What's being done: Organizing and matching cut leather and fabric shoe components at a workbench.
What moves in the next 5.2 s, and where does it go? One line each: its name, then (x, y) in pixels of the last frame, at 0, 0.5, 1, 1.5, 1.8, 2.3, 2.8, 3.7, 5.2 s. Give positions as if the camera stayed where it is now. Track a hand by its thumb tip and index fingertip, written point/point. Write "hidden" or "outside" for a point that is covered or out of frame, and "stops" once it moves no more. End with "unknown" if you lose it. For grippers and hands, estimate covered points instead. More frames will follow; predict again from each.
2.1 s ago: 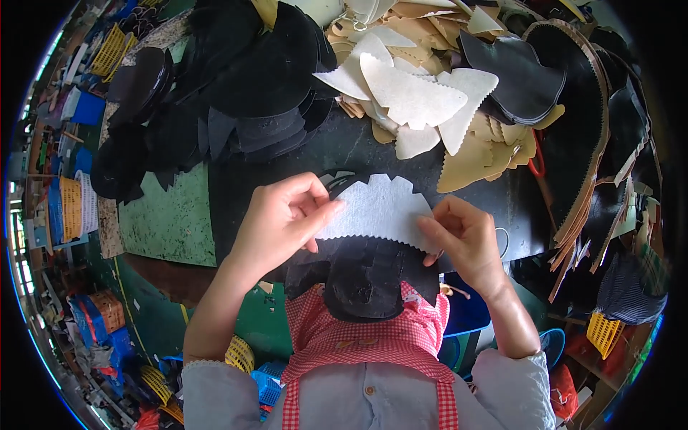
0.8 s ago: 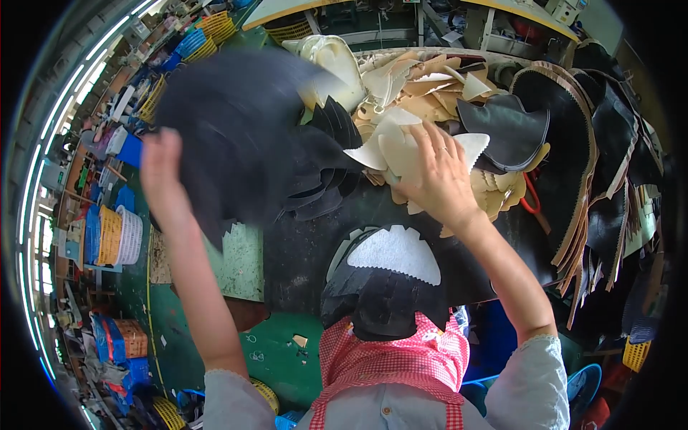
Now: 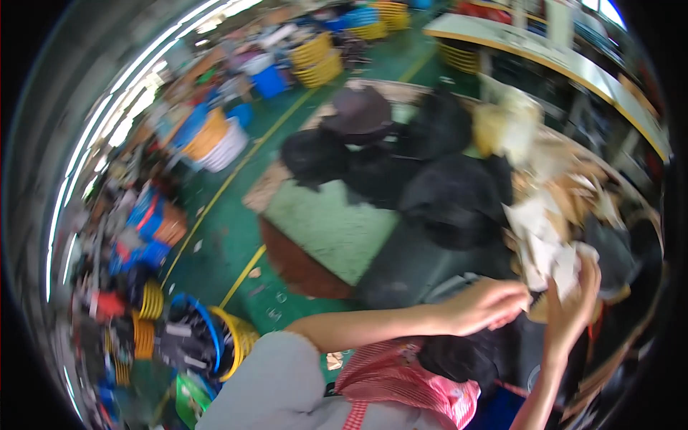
white serrated fabric piece: (565, 269) (502, 257) (511, 261) (524, 278) (525, 277) (454, 362) (496, 310) (526, 299) (526, 299)
white serrated fabric piece: (571, 263) (571, 263) (571, 263) (571, 263) (571, 263) (571, 263) (571, 263) (572, 273) (532, 409)
black leather shoe upper: (451, 193) (451, 193) (451, 193) (451, 193) (451, 193) (451, 193) (451, 193) (488, 325) (463, 342)
left hand: (524, 299)/(514, 313) (517, 313)/(511, 308) (515, 317)/(512, 313) (512, 323)/(501, 329) (499, 332)/(502, 326) (435, 336)/(454, 334) (475, 299)/(462, 301) (455, 373)/(483, 339) (467, 327)/(462, 322)
right hand: (559, 280)/(580, 256) (528, 305)/(532, 304) (521, 322)/(525, 313) (515, 331)/(514, 325) (508, 334)/(514, 324) (537, 370)/(532, 366) (513, 328)/(518, 333) (584, 271)/(580, 255) (566, 360)/(559, 368)

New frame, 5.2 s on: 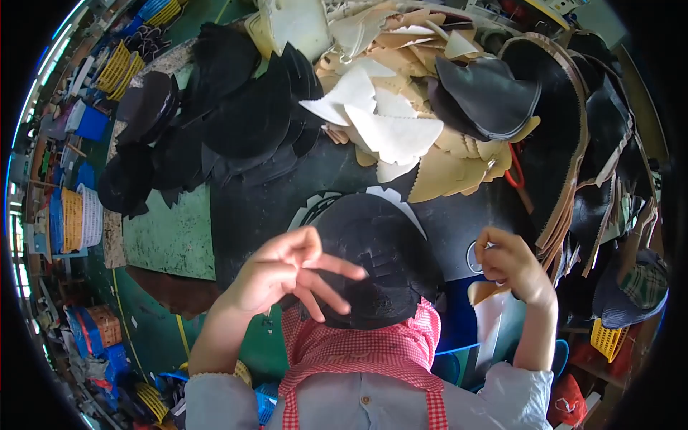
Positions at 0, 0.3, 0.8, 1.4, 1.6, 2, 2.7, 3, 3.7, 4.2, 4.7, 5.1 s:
white serrated fabric piece: (489, 317) (471, 337) (472, 271) (368, 285) (369, 261) (349, 226) (347, 247) stops
white serrated fabric piece: (396, 135) (396, 135) (396, 135) (396, 135) (396, 135) (396, 135) (390, 128) (331, 152) (274, 190) (266, 201) (379, 117) (412, 113)
black leather shoe upper: (249, 116) (249, 116) (249, 116) (249, 116) (249, 116) (249, 116) (257, 112) (250, 111) (248, 110) (218, 118) (353, 290) (353, 290)
left hand: (333, 272)/(327, 266) (438, 310)/(448, 273) (399, 264)/(413, 250) (361, 300)/(369, 281) (343, 268)/(332, 274) (318, 231)/(292, 241) (276, 151)/(265, 126) (259, 134)/(259, 133) (260, 157)/(250, 133) (190, 124)/(190, 123) (317, 197)/(316, 185) (363, 230)/(364, 252)
right hand: (500, 239)/(497, 250) (552, 220)/(549, 227) (551, 268)/(542, 268) (445, 328)/(447, 285) (408, 265)/(422, 261) (384, 224)/(413, 221) (396, 137)/(405, 126) (360, 164)/(360, 147) (284, 189)/(293, 177) (271, 196)/(274, 181) (387, 82)/(388, 86) (409, 154)/(424, 112)

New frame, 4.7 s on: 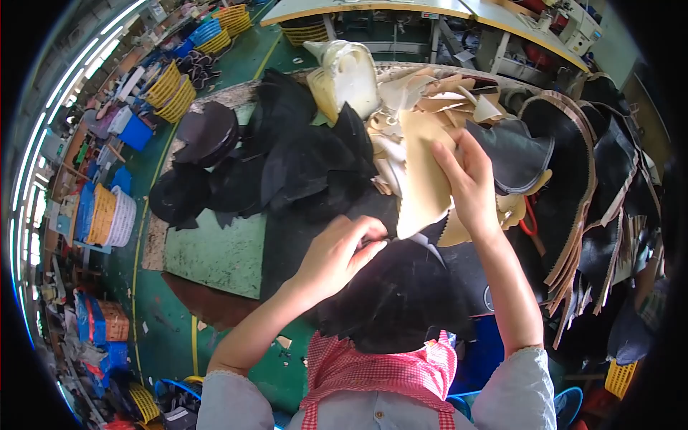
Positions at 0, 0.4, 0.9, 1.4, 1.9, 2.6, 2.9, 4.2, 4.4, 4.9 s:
white serrated fabric piece: (424, 174) (448, 172) (423, 246) (437, 256) (418, 236) (397, 217) (422, 278) (405, 272) (405, 272) hidden
white serrated fabric piece: (392, 156) (392, 156) (392, 156) (392, 156) (392, 156) (392, 156) (392, 156) (425, 197) (435, 190) (458, 233)
black leather shoe upper: (306, 161) (306, 161) (306, 161) (306, 161) (306, 161) (306, 161) (306, 161) (306, 161) (294, 142) (385, 262)
left hand: (369, 234)/(369, 224) (405, 260)/(402, 280) (400, 271)/(398, 270) (392, 267)/(397, 265) (413, 259)/(414, 273) (445, 275)/(432, 273) (408, 295)/(414, 282) (321, 207)/(316, 172) (290, 179)/(296, 168) (402, 274)/(400, 289)
right hand: (431, 147)/(431, 149) (444, 205)/(457, 171) (435, 226)/(421, 213) (453, 230)/(447, 224) (443, 232)/(462, 189) (443, 277)/(449, 265) (477, 270)/(463, 267) (420, 233)/(436, 216) (429, 199)/(435, 180) (469, 203)/(462, 192)

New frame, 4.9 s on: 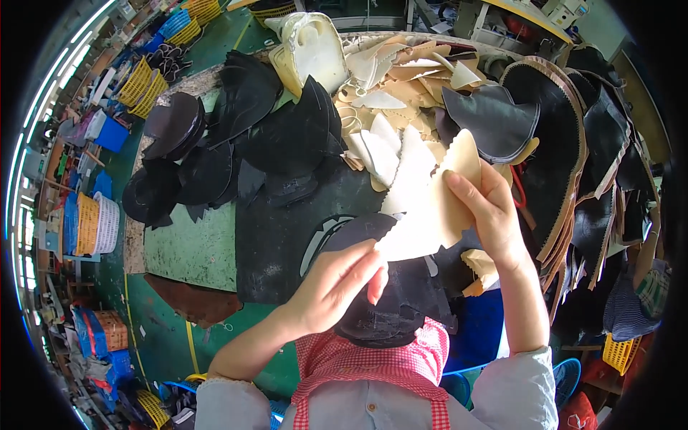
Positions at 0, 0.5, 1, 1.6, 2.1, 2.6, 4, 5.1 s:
white serrated fabric piece: (439, 210) (383, 224) (400, 262) (380, 254) (367, 239) (368, 247) hidden hidden
white serrated fabric piece: (409, 172) (409, 172) (409, 172) (409, 172) (409, 172) (409, 172) (432, 184) (447, 239)
black leather shoe upper: (292, 138) (292, 138) (292, 138) (292, 138) (292, 138) (298, 138) (383, 288) (383, 288)
left hand: (377, 259)/(378, 276) (401, 279)/(397, 279) (396, 285)/(396, 286) (295, 228)/(354, 262) (341, 244)/(334, 251) (309, 179)/(297, 152) (371, 220)/(376, 231) (415, 252)/(411, 236)
right hand: (449, 175)/(441, 163) (414, 273)/(416, 259) (441, 261)/(430, 256) (422, 282)/(427, 281) (403, 247)/(417, 257) (402, 242)/(418, 241) (459, 149)/(446, 160) (497, 210)/(470, 202)

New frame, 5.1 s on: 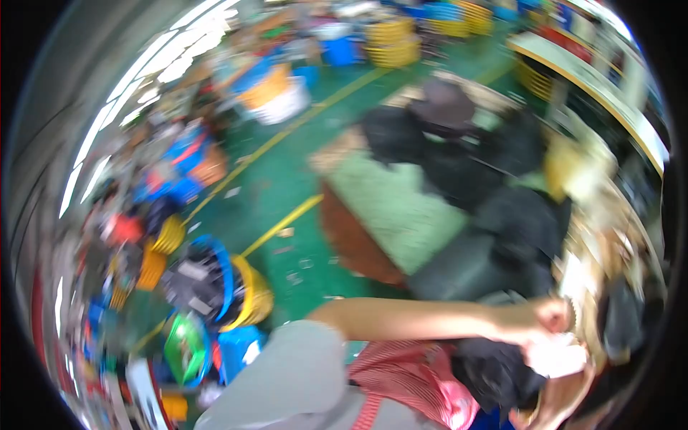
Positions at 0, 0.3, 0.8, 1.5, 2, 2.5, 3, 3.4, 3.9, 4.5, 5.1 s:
white serrated fabric piece: (557, 353) (483, 361) (512, 319) (508, 323) hidden hidden hidden hidden hidden hidden hidden
white serrated fabric piece: (567, 273) (567, 273) (567, 273) (574, 263) (588, 334) (558, 372) (560, 362) (570, 322) (579, 325) (516, 377) (532, 357)
black leather shoe upper: (521, 220) (521, 220) (521, 220) (529, 220) (540, 353) stops
left hand: (548, 344)/(551, 333) (474, 339)/(492, 350) (502, 311)/(488, 314) (513, 219)/(520, 216) (536, 359)/(552, 328) (559, 359)/(556, 352) (543, 344)/(522, 359) (540, 361)/(525, 366) (547, 363)/(536, 358) (496, 349)/(513, 373) (522, 312)/(527, 356)
right hand: (587, 358)/(581, 342) (518, 390)/(549, 357) (535, 337)/(535, 346) (561, 274)/(568, 272) (585, 331)/(575, 320) (542, 388)/(574, 356) (543, 384)/(550, 371) (543, 368)/(549, 358) (542, 365)/(551, 359) (548, 397)/(550, 391) (534, 379)/(551, 378)

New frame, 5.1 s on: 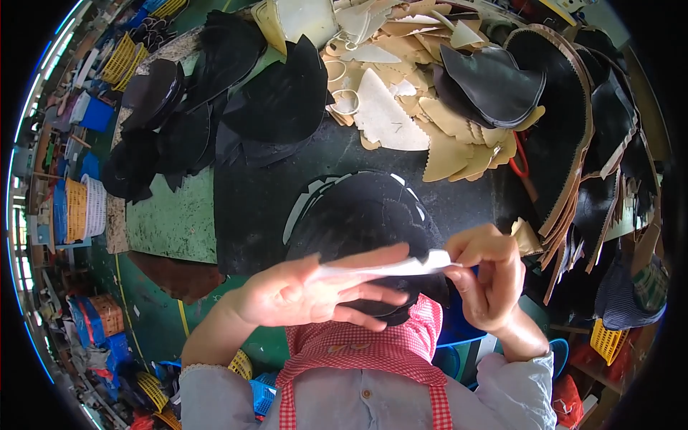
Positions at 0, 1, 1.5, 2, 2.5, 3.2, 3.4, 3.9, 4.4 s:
white serrated fabric piece: (387, 266) (384, 200) (371, 208) (381, 209) (372, 208) (372, 208) (372, 208) hidden hidden
white serrated fabric piece: (387, 115) (387, 115) (387, 115) (387, 115) (387, 115) (422, 101) (291, 139) (457, 67) (487, 141)
black leather shoe upper: (277, 99) (277, 99) (277, 99) (277, 99) (277, 99) (280, 92) (266, 109) (352, 247) (352, 247)
left hand: (301, 238)/(396, 250) (351, 219)/(331, 193) (388, 270)/(390, 205) (391, 259)/(406, 212) (378, 257)/(397, 265) (282, 119)/(276, 120) (240, 109)/(246, 113) (338, 168)/(334, 157) (401, 202)/(410, 231)
right hand: (434, 269)/(458, 253) (387, 195)/(392, 173) (431, 215)/(422, 190) (422, 259)/(418, 245) (401, 147)/(411, 108) (432, 98)/(408, 101) (322, 124)/(313, 123) (436, 57)/(443, 84) (475, 129)/(478, 156)

